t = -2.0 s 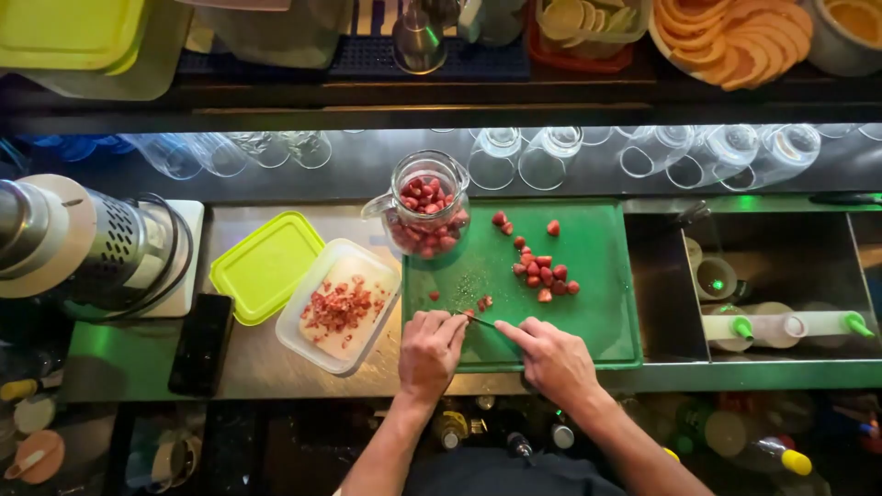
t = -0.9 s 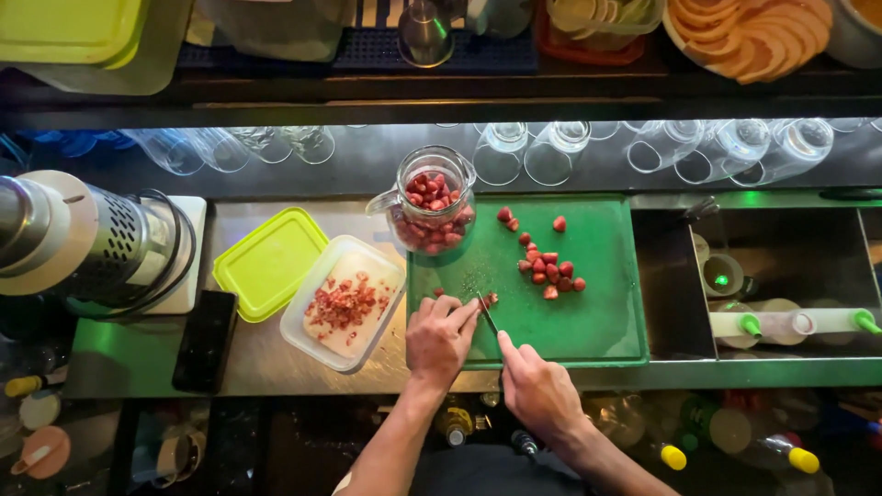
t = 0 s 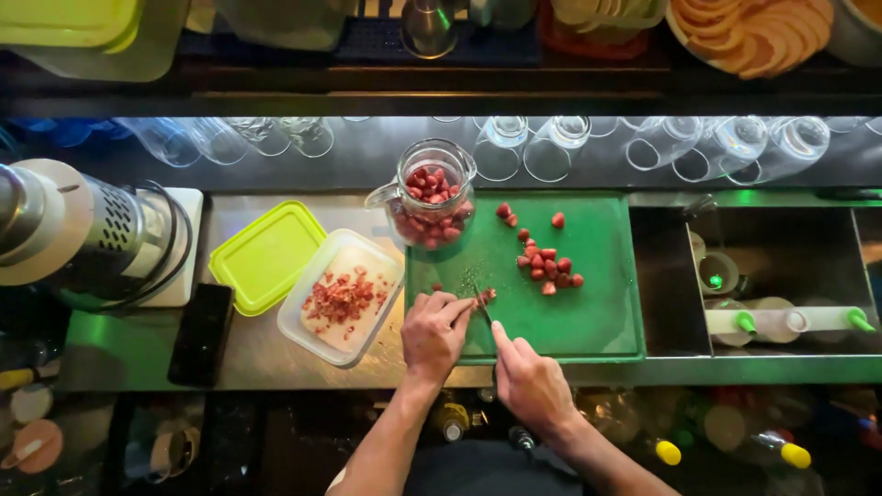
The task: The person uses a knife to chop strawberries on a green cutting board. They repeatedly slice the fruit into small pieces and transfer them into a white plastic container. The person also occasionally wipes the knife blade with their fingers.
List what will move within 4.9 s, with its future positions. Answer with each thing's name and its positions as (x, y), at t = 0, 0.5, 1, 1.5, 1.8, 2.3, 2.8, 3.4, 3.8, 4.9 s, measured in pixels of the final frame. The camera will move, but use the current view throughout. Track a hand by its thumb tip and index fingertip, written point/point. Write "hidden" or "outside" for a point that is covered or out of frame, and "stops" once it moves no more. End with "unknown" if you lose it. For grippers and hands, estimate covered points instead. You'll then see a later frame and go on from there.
small kitchen knife: (487, 316) (497, 308) (506, 328) (509, 328) (510, 327) (511, 328) (499, 326) (495, 326) (519, 327) (499, 333)
small strawberry piece: (437, 287) (437, 287) (445, 292) (452, 298) (466, 307) (467, 312) (467, 313) (468, 313) (479, 316) (476, 313)
left hand: (473, 305)/(472, 299) (470, 306)/(467, 295) (463, 297)/(462, 283) (449, 304)/(447, 295) (473, 315)/(462, 299) (466, 320)/(466, 312) (467, 317)/(463, 312) (465, 317)/(463, 315) (477, 323)/(469, 312) (480, 318)/(475, 313)
right hand: (500, 359)/(495, 322) (509, 342)/(503, 308) (532, 354)/(517, 331) (538, 355)/(522, 333) (544, 349)/(525, 332) (540, 354)/(525, 329) (530, 352)/(510, 327) (529, 354)/(507, 328) (555, 360)/(534, 328) (519, 364)/(509, 337)

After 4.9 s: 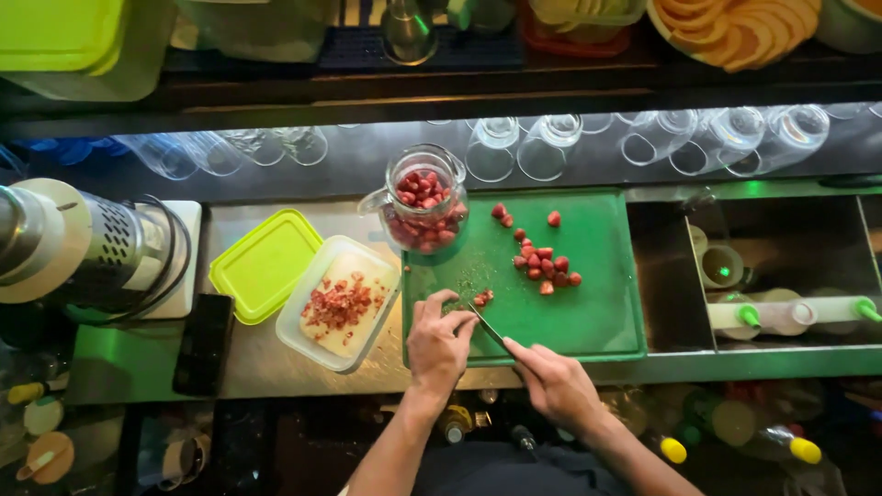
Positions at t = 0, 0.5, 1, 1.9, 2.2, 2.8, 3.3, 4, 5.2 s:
small kitchen knife: (495, 335) (490, 330) (481, 325) (416, 300) (431, 302) (461, 257) (458, 268) (443, 283) (422, 315)
left hand: (476, 320)/(471, 315) (464, 315)/(459, 306) (463, 315)/(462, 312) (406, 337)/(408, 324) (404, 338)/(408, 324) (417, 333)/(421, 319) (417, 330)/(417, 310) (416, 329)/(411, 313) (390, 339)/(397, 321)
right hand: (516, 365)/(505, 338) (513, 363)/(502, 335) (504, 367)/(488, 331) (429, 337)/(421, 302) (441, 340)/(435, 303) (498, 267)/(469, 253) (493, 273)/(465, 264) (481, 296)/(460, 281) (429, 347)/(423, 313)

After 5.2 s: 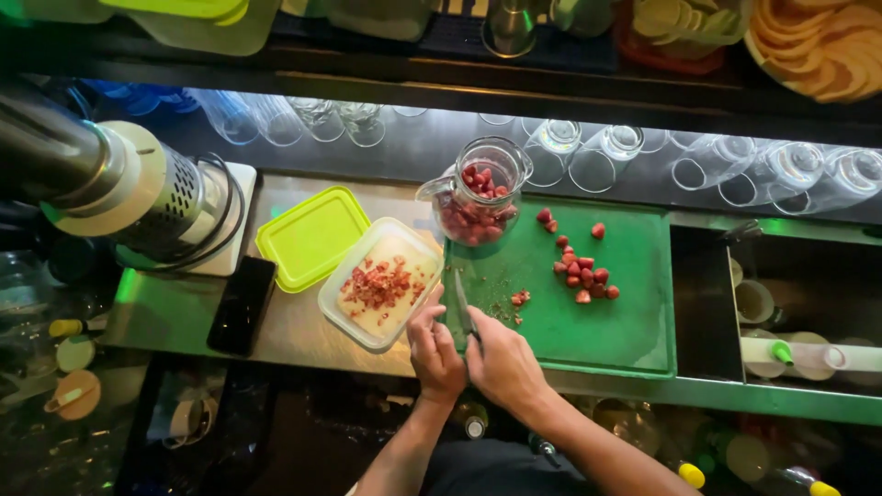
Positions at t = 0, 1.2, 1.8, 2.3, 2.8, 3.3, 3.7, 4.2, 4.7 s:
small kitchen knife: (463, 306) (473, 303) (530, 348) (541, 313) (518, 296) (432, 295) (544, 342) (552, 304) (481, 292)
chopped strawberry pieces: (520, 298) (520, 298) (520, 298) (520, 295) (493, 280) (378, 280) hidden hidden hidden
left hand: (435, 323)/(444, 307) (432, 328)/(444, 314) (457, 319)/(467, 304) (458, 320)/(469, 308) (456, 355)/(468, 343) (421, 363)/(431, 350) (443, 353)/(454, 341) (437, 354)/(447, 343) (446, 363)/(457, 352)
right hand: (467, 338)/(464, 305) (476, 335)/(474, 300) (559, 378)/(547, 356) (576, 343)/(557, 317) (547, 318)/(538, 297) (454, 308)/(454, 310) (574, 368)/(568, 354) (576, 334)/(571, 312) (515, 319)/(502, 300)

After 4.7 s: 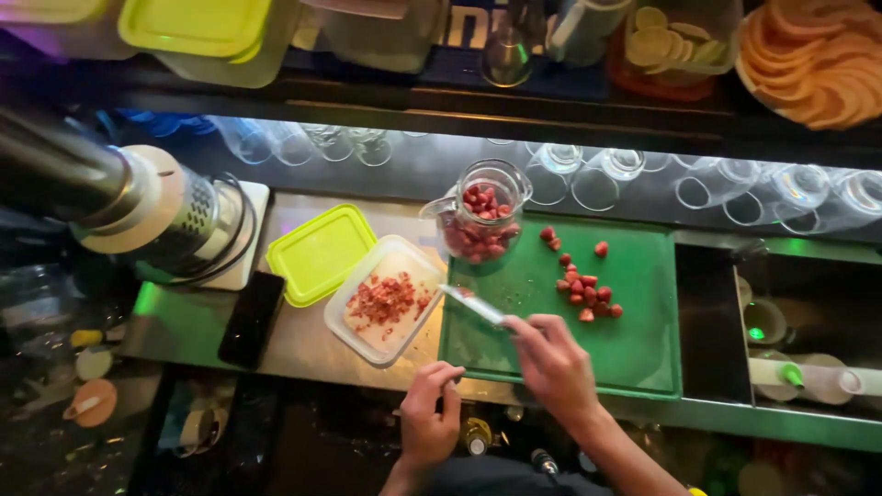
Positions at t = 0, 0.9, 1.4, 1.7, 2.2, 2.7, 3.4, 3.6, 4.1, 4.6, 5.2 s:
small kitchen knife: (485, 310) (624, 424) (625, 447) (618, 415) (584, 350) (563, 360) (561, 360) (552, 355) (606, 376) (581, 354) (562, 348)
red strawberry: hidden hidden (553, 332) (532, 336) (537, 338) (546, 333) (545, 328) (543, 330) (541, 330) (549, 327) (548, 322)
left hand: (450, 380)/(461, 370) (594, 339)/(586, 314) (566, 337)/(565, 337) (532, 341)/(530, 325) (536, 344)/(540, 335) (541, 339)/(544, 330) (541, 341)/(541, 335) (539, 343)/(539, 336) (543, 340)/(535, 321) (550, 336)/(546, 324) (551, 332)/(549, 322)
right hand: (519, 337)/(506, 318) (651, 473)/(644, 455) (654, 492)/(646, 475) (650, 455)/(633, 433) (614, 382)/(598, 353) (595, 396)/(575, 363) (592, 392)/(575, 363) (585, 389)/(564, 357) (636, 407)/(620, 379) (598, 390)/(590, 357) (581, 389)/(572, 353)

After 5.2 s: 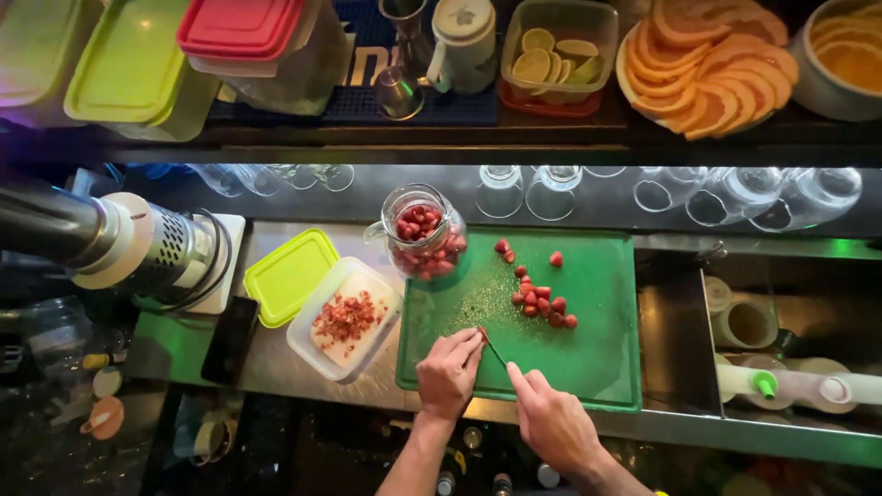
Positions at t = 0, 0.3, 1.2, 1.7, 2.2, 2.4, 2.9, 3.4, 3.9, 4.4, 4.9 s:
small kitchen knife: (500, 358) (499, 358) (494, 359) (531, 361) (499, 341) (500, 338) (508, 335) (510, 331) (514, 330) (514, 354) (506, 334)
left hand: (483, 343)/(482, 334) (482, 342)/(480, 333) (475, 345)/(477, 338) (477, 350)/(467, 335) (485, 348)/(459, 323) (483, 347)/(459, 322) (488, 345)/(457, 316) (486, 342)/(454, 313) (488, 340)/(452, 312) (450, 347)/(457, 327) (461, 330)/(483, 309)
right hand: (518, 399)/(510, 364) (521, 399)/(511, 364) (514, 399)/(504, 363) (563, 382)/(533, 360) (531, 343)/(516, 340) (533, 339)/(514, 336) (547, 336)/(527, 334) (551, 334)/(527, 333) (553, 334)/(529, 331) (555, 362)/(527, 353) (534, 344)/(516, 333)

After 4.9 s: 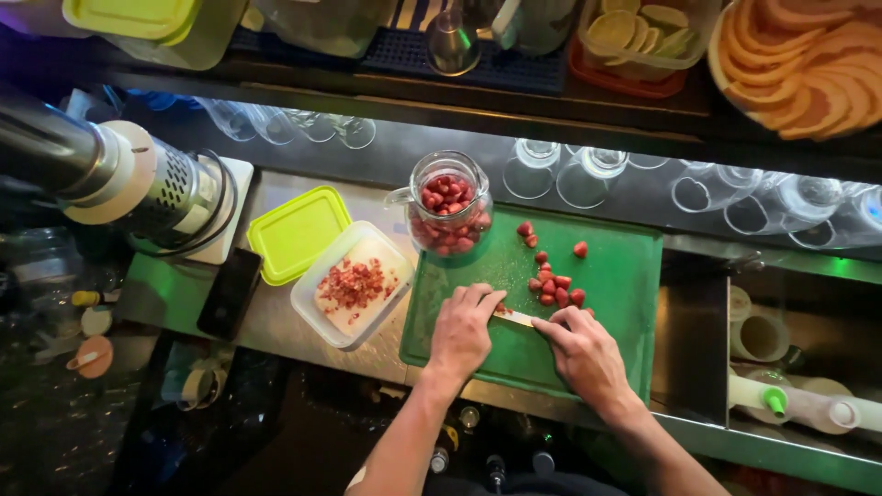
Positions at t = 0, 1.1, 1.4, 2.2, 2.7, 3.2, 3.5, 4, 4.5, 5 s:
small kitchen knife: (524, 320) (440, 311) (545, 360) (566, 376) (500, 357) (518, 354) (530, 356) (545, 370) (601, 384) (595, 376)
red strawberry: hidden hidden hidden (475, 327) (477, 332) (479, 336) (465, 348) hidden hidden hidden
red strawberry: hidden hidden hidden hidden hidden hidden hidden (551, 277) (558, 271) (539, 308)
left hand: (476, 310)/(501, 291) (363, 340)/(367, 315) (401, 331)/(406, 315) (480, 341)/(477, 320) (476, 340)/(472, 329) (477, 345)/(477, 332) (464, 358)/(461, 347) (353, 425)/(327, 405) (549, 302)/(576, 279) (535, 312)/(536, 312)
right hand: (552, 333)/(534, 320) (460, 320)/(454, 325) (570, 387)/(562, 380) (584, 411)/(577, 395) (514, 393)/(508, 359) (535, 390)/(528, 365) (548, 391)/(541, 367) (562, 406)/(553, 382) (618, 425)/(614, 400) (611, 417)/(608, 393)

